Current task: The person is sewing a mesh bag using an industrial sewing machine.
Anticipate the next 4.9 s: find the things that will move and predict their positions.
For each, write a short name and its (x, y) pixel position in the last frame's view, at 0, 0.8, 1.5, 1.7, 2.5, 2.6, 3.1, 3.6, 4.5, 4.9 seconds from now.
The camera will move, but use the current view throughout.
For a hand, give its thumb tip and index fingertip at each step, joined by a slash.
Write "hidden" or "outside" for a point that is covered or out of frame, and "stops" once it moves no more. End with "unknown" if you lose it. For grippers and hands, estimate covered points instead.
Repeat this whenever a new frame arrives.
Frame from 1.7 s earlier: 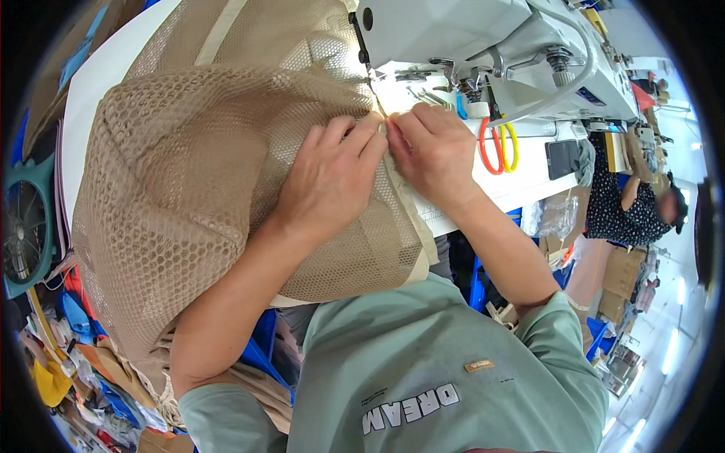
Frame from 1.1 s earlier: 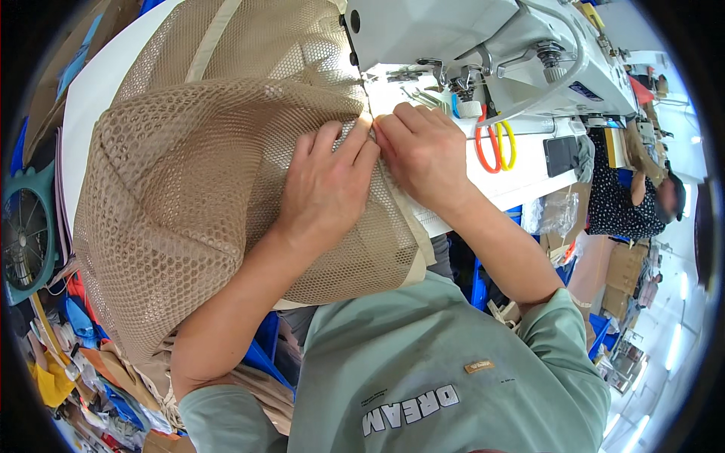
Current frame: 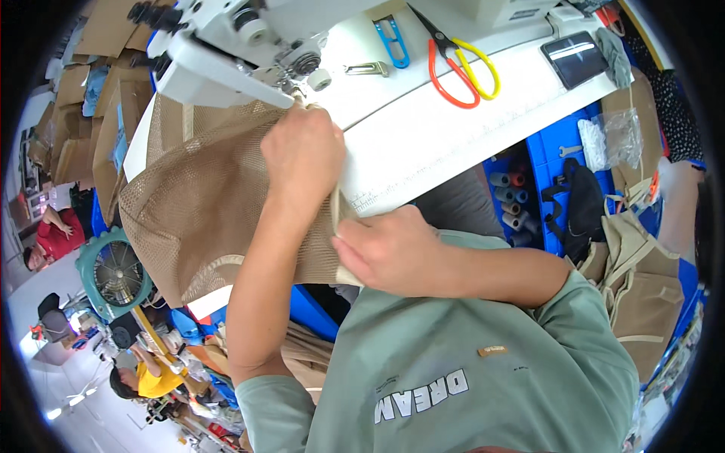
tan mesh bag with beige trim: (227, 187) (224, 190) (226, 188) (223, 192) (227, 192) (228, 192) (222, 187) (224, 184) (236, 172) (233, 177)
left hand: (334, 126)/(320, 132) (293, 115)/(295, 114) (292, 112)/(295, 112) (293, 112)/(297, 112) (298, 116)/(301, 112) (297, 115)/(301, 113) (295, 110)/(296, 109) (304, 112)/(301, 110) (346, 154)/(335, 136) (341, 171)/(337, 142)
right hand: (343, 241)/(361, 242) (305, 106)/(310, 117) (310, 98)/(307, 113) (308, 95)/(308, 111) (302, 105)/(307, 114) (301, 104)/(306, 115) (305, 108)/(312, 119) (337, 104)/(334, 104) (352, 112)/(327, 105) (339, 131)/(325, 113)

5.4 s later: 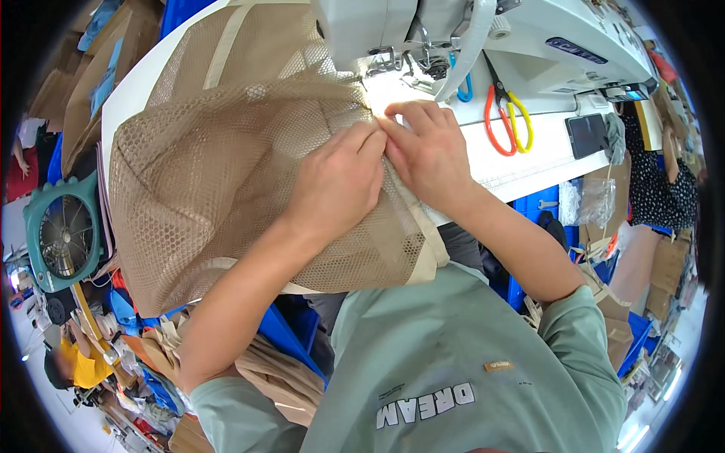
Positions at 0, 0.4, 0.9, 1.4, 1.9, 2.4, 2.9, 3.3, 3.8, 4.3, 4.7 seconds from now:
tan mesh bag with beige trim: (255, 159) (262, 149) (262, 155) (262, 150) (263, 149) (263, 148) (265, 146) (263, 154) (269, 154) (272, 146) (274, 142)
left hand: (375, 168)/(380, 138) (369, 157)/(369, 120) (370, 156)/(368, 119) (368, 156)/(368, 122) (371, 156)/(372, 119) (371, 155)/(374, 116) (370, 155)/(373, 115) (376, 154)/(376, 113) (380, 155)/(379, 115) (380, 149)/(381, 110) (380, 147)/(373, 109)
right hand: (388, 141)/(384, 121) (393, 144)/(392, 128) (390, 116)/(400, 115) (380, 117)/(398, 122) (402, 132)/(390, 105) (399, 141)/(386, 112) (398, 145)/(382, 113) (399, 144)/(387, 116) (401, 143)/(390, 117) (402, 137)/(388, 110) (401, 133)/(389, 105)

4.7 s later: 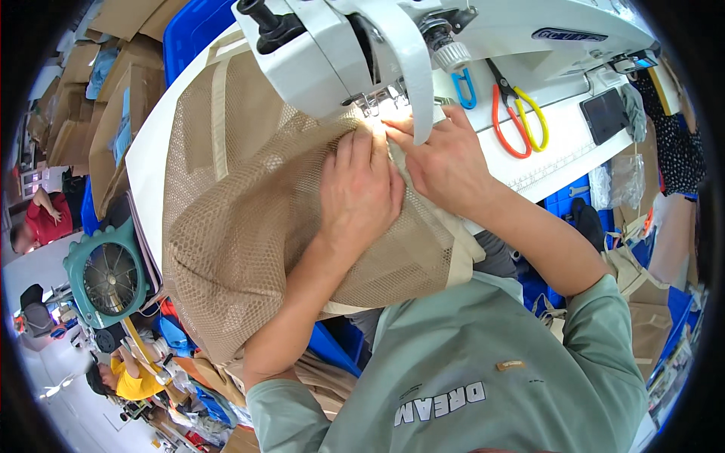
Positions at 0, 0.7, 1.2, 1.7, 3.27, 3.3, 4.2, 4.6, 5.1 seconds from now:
tan mesh bag with beige trim: (289, 183) (283, 187) (279, 184) (274, 187) (278, 179) (277, 181) (274, 179) stops
left hand: (391, 171)/(378, 134) (380, 173)/(381, 137) (382, 173)/(378, 138) (380, 172)/(375, 138) (380, 166)/(372, 131) (380, 166)/(373, 131) (377, 161)/(374, 133) (374, 161)/(379, 134) (375, 170)/(385, 141)
right hand: (409, 154)/(392, 128) (410, 144)/(385, 120) (387, 131)/(396, 125) (383, 127)/(393, 116) (397, 149)/(383, 126) (398, 149)/(381, 126) (397, 140)/(394, 117) (395, 146)/(388, 120) (403, 141)/(408, 131)

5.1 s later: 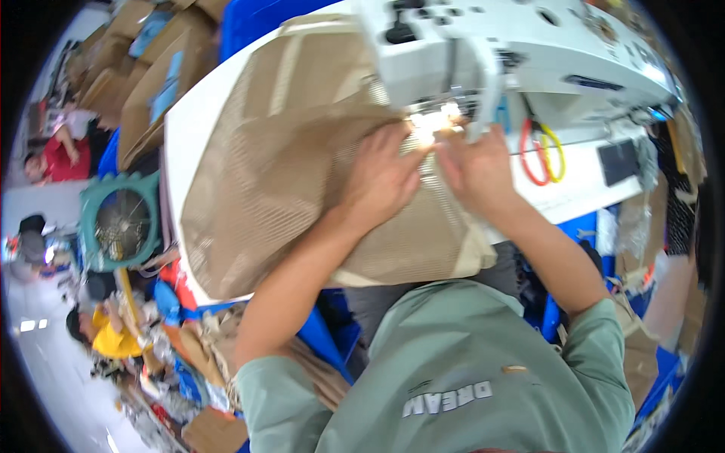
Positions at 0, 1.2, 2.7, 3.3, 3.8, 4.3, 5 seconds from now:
tan mesh bag with beige trim: (317, 159) (320, 161) (323, 143) (310, 143) (302, 125) (267, 84) (252, 181)
small metal thread snips: hidden hidden hidden (480, 148) (480, 148) (477, 146) (467, 125)
left hand: (414, 171)/(427, 148) (409, 167)/(418, 137) (404, 148)/(409, 137) (356, 172)/(369, 157) (342, 146)/(348, 117) (328, 102)/(319, 72) (293, 258)/(286, 226)
right hand: (442, 152)/(447, 144) (430, 148)/(440, 152) (431, 131)/(436, 119) (470, 142)/(468, 122) (470, 141)/(469, 130) (468, 146)/(471, 140) (375, 208)/(349, 202)

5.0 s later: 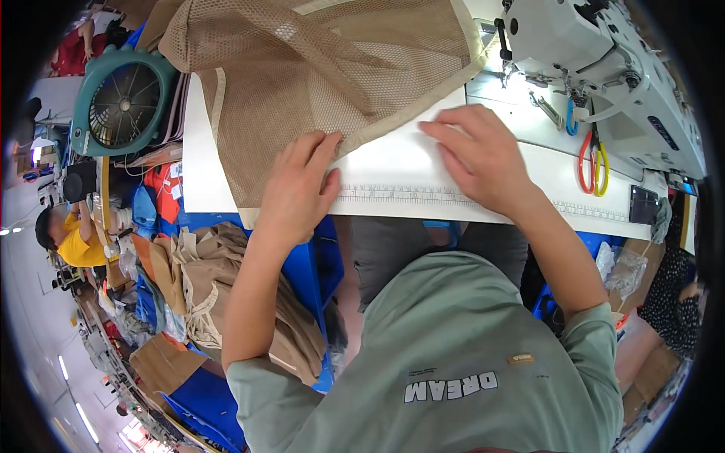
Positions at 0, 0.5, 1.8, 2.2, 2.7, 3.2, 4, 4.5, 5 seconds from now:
tan mesh bag with beige trim: (317, 74) (322, 65) (297, 62) (245, 69) (239, 69) (272, 93) (136, 195) (278, 186) (591, 419)
left hand: (332, 175)/(338, 136) (333, 149)/(340, 131) (280, 114)/(283, 132) (208, 122)/(223, 106) (219, 119)/(234, 117) (318, 182)/(316, 178) unknown
right hand: (450, 148)/(431, 130) (404, 126)/(394, 113) (359, 85)/(371, 98) (312, 54)/(315, 65) (310, 63)/(316, 76) (313, 132)/(329, 132) (311, 443)/(232, 312) (565, 395)/(574, 383) outside

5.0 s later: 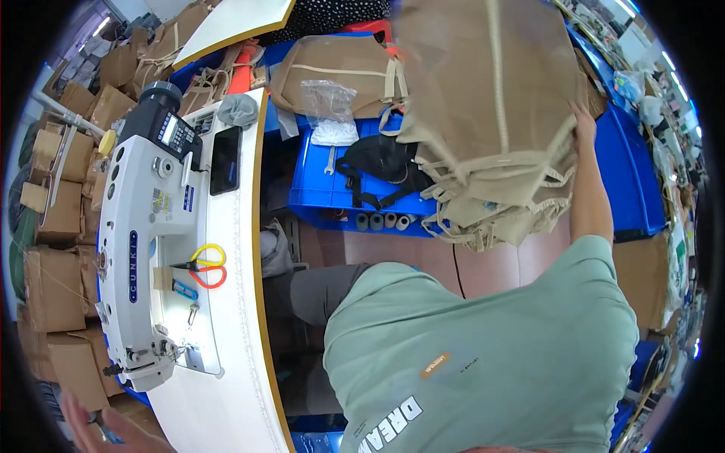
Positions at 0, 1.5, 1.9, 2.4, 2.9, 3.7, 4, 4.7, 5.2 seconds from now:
tan mesh bag with beige trim: (487, 96) (444, 171) hidden hidden hidden hidden hidden hidden hidden

